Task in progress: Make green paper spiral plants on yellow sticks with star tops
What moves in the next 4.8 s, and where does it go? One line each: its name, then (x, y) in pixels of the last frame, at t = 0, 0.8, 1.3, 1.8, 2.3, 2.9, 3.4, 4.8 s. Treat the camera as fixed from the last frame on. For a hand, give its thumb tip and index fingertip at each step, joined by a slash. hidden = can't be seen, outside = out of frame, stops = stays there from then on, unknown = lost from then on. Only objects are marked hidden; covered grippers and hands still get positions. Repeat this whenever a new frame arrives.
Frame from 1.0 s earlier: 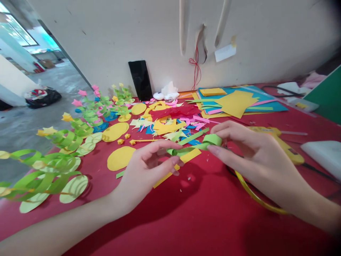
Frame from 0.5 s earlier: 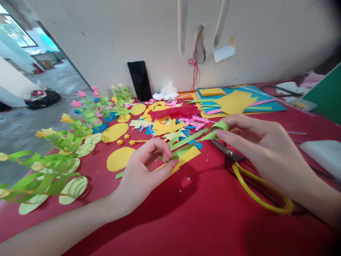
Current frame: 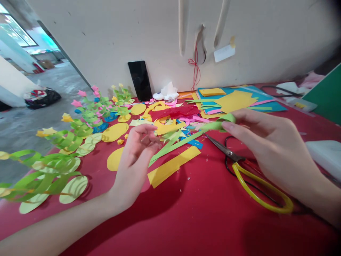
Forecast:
curled green paper strip: (208, 127) (192, 161) (199, 136) (200, 135) (211, 126) (223, 118) (200, 163) (229, 120)
left hand: (157, 145)/(155, 132) (182, 163)/(188, 157) (166, 152)/(174, 135) (165, 147)/(174, 139) (172, 151)/(173, 148) (172, 150)/(178, 144) (186, 172)/(186, 161) (176, 156)/(177, 157)
right hand: (224, 124)/(225, 129) (198, 166)/(196, 167) (225, 132)/(220, 130) (225, 124)/(221, 127) (248, 100)/(250, 113) (234, 116)/(232, 125) (205, 151)/(200, 154) (243, 106)/(237, 109)

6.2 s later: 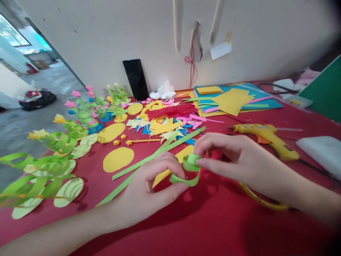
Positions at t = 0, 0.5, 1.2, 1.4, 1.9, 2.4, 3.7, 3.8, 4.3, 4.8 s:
curled green paper strip: (191, 169) (206, 160) (193, 171) (201, 169) (205, 160) (186, 172) (183, 169) (184, 170) (187, 182) (189, 185)
left hand: (185, 184)/(184, 186) (179, 177)/(178, 179) (183, 187)/(183, 187) (183, 186)/(182, 187) (183, 184)/(183, 186) (183, 178)/(181, 176) (183, 169)/(182, 171) (184, 172)/(181, 173) (186, 191)/(182, 186) (185, 206)/(191, 207)
right hand: (199, 163)/(198, 162) (214, 136)/(210, 137) (205, 170)/(189, 154) (209, 153)/(199, 149) (242, 110)/(235, 116) (207, 177)/(196, 166) (195, 149)/(189, 145) (194, 148)/(189, 149) (197, 166)/(193, 172) (201, 176)/(195, 175)

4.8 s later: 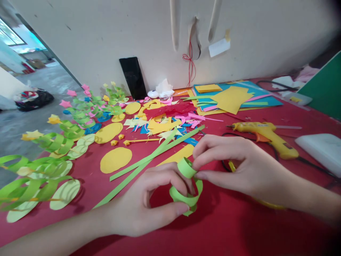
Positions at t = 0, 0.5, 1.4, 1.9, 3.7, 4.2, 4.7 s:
curled green paper strip: (186, 186) (220, 149) (264, 124) (193, 203) (187, 198) (258, 131) (234, 148)
left hand: (184, 208)/(189, 209) (183, 199)/(181, 197) (172, 162)/(179, 173) (185, 187)/(183, 180) (188, 190)/(183, 198) (185, 179)/(189, 195) (185, 181)/(186, 206)
right hand: (199, 177)/(193, 176) (247, 94)/(239, 97) (271, 81)/(273, 102) (187, 183)/(194, 186) (202, 184)/(209, 185) unknown

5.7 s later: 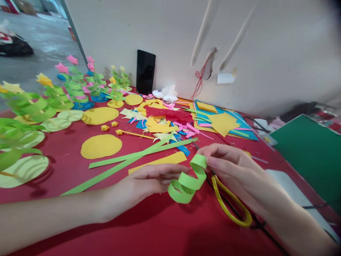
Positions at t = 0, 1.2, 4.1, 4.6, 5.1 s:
curled green paper strip: (189, 181) (188, 102) (181, 107) (181, 107) (186, 104)
left hand: (173, 188)/(191, 170) (172, 222)/(194, 204) (145, 171)/(152, 172) (150, 175)/(152, 174) (158, 165)/(156, 169)
right hand: (205, 159)/(203, 161) (193, 91)/(192, 90) (191, 105)/(188, 93) (182, 103)/(183, 100) (186, 96)/(186, 94)

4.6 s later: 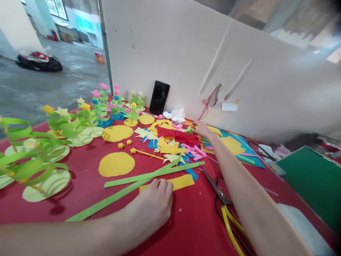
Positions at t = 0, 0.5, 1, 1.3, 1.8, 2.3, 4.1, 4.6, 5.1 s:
curled green paper strip: (190, 129) (196, 128) (200, 211) (208, 223) (192, 231) (194, 237) (184, 217) (185, 216) (187, 220)
yellow stick with star top: (148, 154) (148, 154) (148, 154) (148, 154) (148, 154) (144, 153) (201, 200) (206, 201) (207, 207)
left hand: (160, 199)/(162, 197) (170, 189)/(167, 192) (198, 195)/(196, 200) (194, 202)/(197, 208) (191, 216)/(201, 235) (198, 242)/outside (192, 208)/(209, 217) (187, 199)/(200, 214) (187, 204)/(198, 218)
right hand: (190, 125)/(191, 122) (197, 123)/(196, 120) (214, 207)/(210, 194) (219, 212)/(213, 203) (214, 186)/(204, 190) (146, 155)/(148, 148) (192, 215)/(188, 214) unknown

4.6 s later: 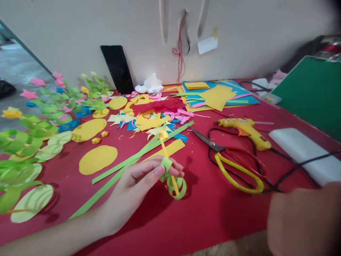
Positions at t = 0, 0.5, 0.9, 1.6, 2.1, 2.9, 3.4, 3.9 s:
curled green paper strip: (172, 179) (174, 183) (163, 198) (168, 193) (172, 174) (177, 178) (177, 181) (175, 183)
yellow stick with star top: (168, 163) (168, 170) (166, 164) (167, 165) (169, 160) (177, 165) (178, 165) (175, 167)
yellow hot glue gun: (245, 129) (245, 129) (245, 129) (245, 129) (245, 129) (244, 128) (250, 121) (222, 132)
left hand: (164, 166)/(178, 174) (163, 170)/(177, 178) (165, 172)/(181, 177) (171, 174)/(188, 168) (163, 171)/(173, 168) (173, 174)/(186, 176) (174, 176)/(186, 179) (177, 175)/(190, 181)

